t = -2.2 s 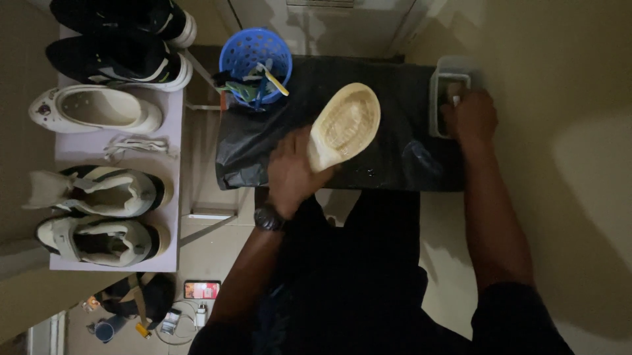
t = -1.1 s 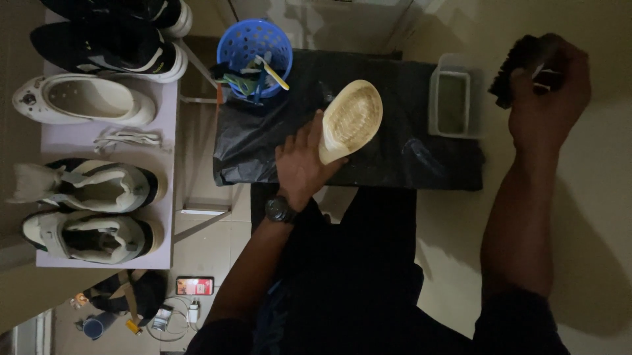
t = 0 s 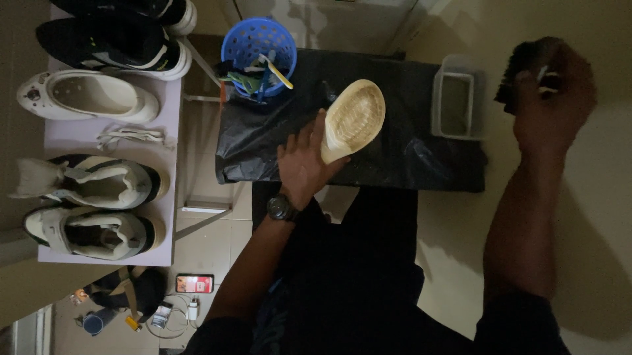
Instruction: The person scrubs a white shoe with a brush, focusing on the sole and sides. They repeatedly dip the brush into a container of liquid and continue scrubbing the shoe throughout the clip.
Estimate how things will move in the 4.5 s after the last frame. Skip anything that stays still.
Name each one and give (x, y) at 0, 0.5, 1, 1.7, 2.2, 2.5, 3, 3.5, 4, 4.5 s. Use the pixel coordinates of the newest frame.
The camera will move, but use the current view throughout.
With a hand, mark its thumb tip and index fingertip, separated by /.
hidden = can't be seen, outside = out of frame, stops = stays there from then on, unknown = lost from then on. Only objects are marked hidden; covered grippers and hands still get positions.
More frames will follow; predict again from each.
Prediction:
wooden scrub brush: (528, 72) (589, 83) (496, 78) (502, 80) (492, 89) (487, 94) (463, 90) (373, 146) (349, 116) (378, 75)
left hand: (348, 162)/(322, 113) (348, 162)/(321, 113) (348, 160)/(320, 111) (348, 161)/(322, 112) (348, 162)/(321, 114) (350, 162)/(322, 112) (335, 165)/(319, 112) (341, 167)/(327, 115) (344, 158)/(327, 116) (346, 158)/(323, 120)
right hand: (528, 75)/(549, 46) (585, 90)/outside (487, 80)/(526, 75) (499, 86)/(519, 77) unknown

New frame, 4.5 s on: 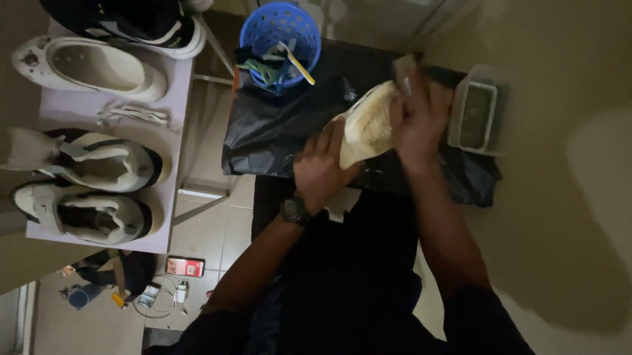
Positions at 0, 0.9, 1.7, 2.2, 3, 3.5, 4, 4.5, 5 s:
wooden scrub brush: (409, 81) (390, 112) (365, 147) (395, 120) (356, 149) (404, 104) (392, 114) (358, 157) (402, 113)
right hand: (400, 94)/(409, 71) (380, 121)/(382, 106) (365, 153)/(358, 140) (385, 124)/(386, 118) (352, 155)/(347, 143) (398, 109)/(397, 93) (387, 123)/(386, 113) (357, 164)/(352, 154) (396, 115)/(394, 97)

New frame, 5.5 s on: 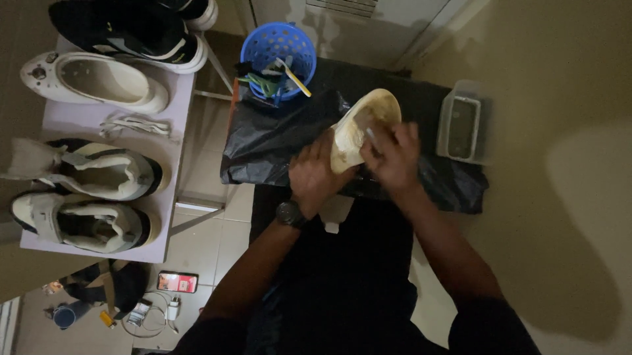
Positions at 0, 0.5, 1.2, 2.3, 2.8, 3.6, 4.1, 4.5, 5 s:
wooden scrub brush: (372, 132) (360, 157) (374, 139) (391, 113) (364, 160) (401, 109) (353, 167) (396, 141) (381, 151)
left hand: (356, 165)/(333, 130) (354, 169)/(333, 131) (358, 168)/(332, 130) (358, 168)/(334, 133) (357, 170)/(334, 131) (361, 168)/(333, 132) (344, 175)/(334, 133) (358, 169)/(336, 131) (360, 168)/(336, 132)
right hand: (371, 138)/(368, 128) (359, 161)/(351, 153) (371, 144)/(369, 134) (389, 120)/(392, 107) (364, 164)/(359, 156) (400, 118)/(403, 104) (354, 175)/(354, 170) (390, 144)/(393, 140) (381, 156)/(379, 146)

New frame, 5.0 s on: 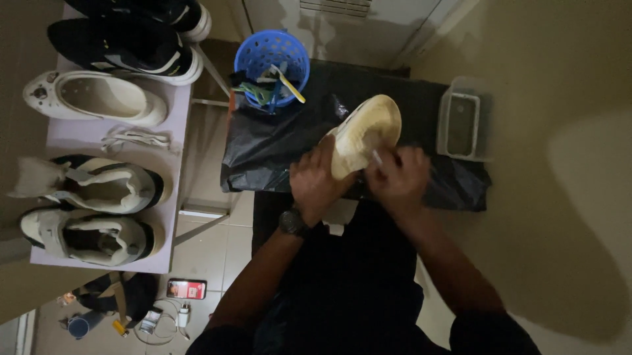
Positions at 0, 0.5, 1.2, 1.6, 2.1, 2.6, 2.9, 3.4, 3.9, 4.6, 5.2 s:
wooden scrub brush: (377, 153) (383, 155) (364, 165) (380, 153) (384, 133) (359, 169) (395, 134) (363, 165) (401, 143) (368, 171) (406, 114)
right hand: (378, 158)/(376, 148) (380, 158)/(378, 152) (364, 169)/(368, 169) (376, 157)/(376, 149) (387, 140)/(385, 127) (362, 172)/(359, 167) (395, 136)/(389, 124) (367, 168)/(361, 158) (395, 150)/(400, 137) (368, 175)/(367, 168) (401, 117)/(407, 108)

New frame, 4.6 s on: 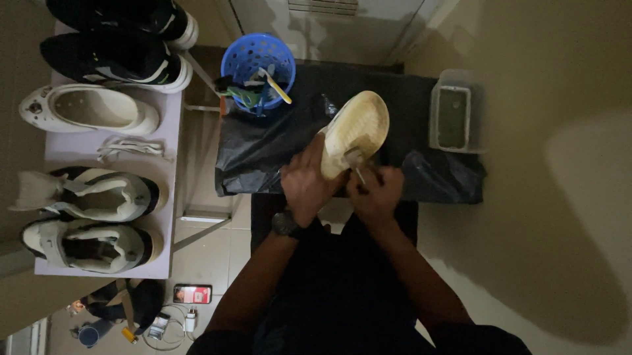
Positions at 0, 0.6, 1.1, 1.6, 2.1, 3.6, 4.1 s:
wooden scrub brush: (358, 169) (393, 109) (388, 129) (380, 147) (383, 77) (387, 87) (370, 169)
right hand: (359, 172)/(358, 166) (389, 113)/(394, 104) (383, 136)/(391, 124) (372, 152)/(386, 150) (376, 84)/(381, 71) (383, 91)/(389, 71) (365, 173)/(373, 160)

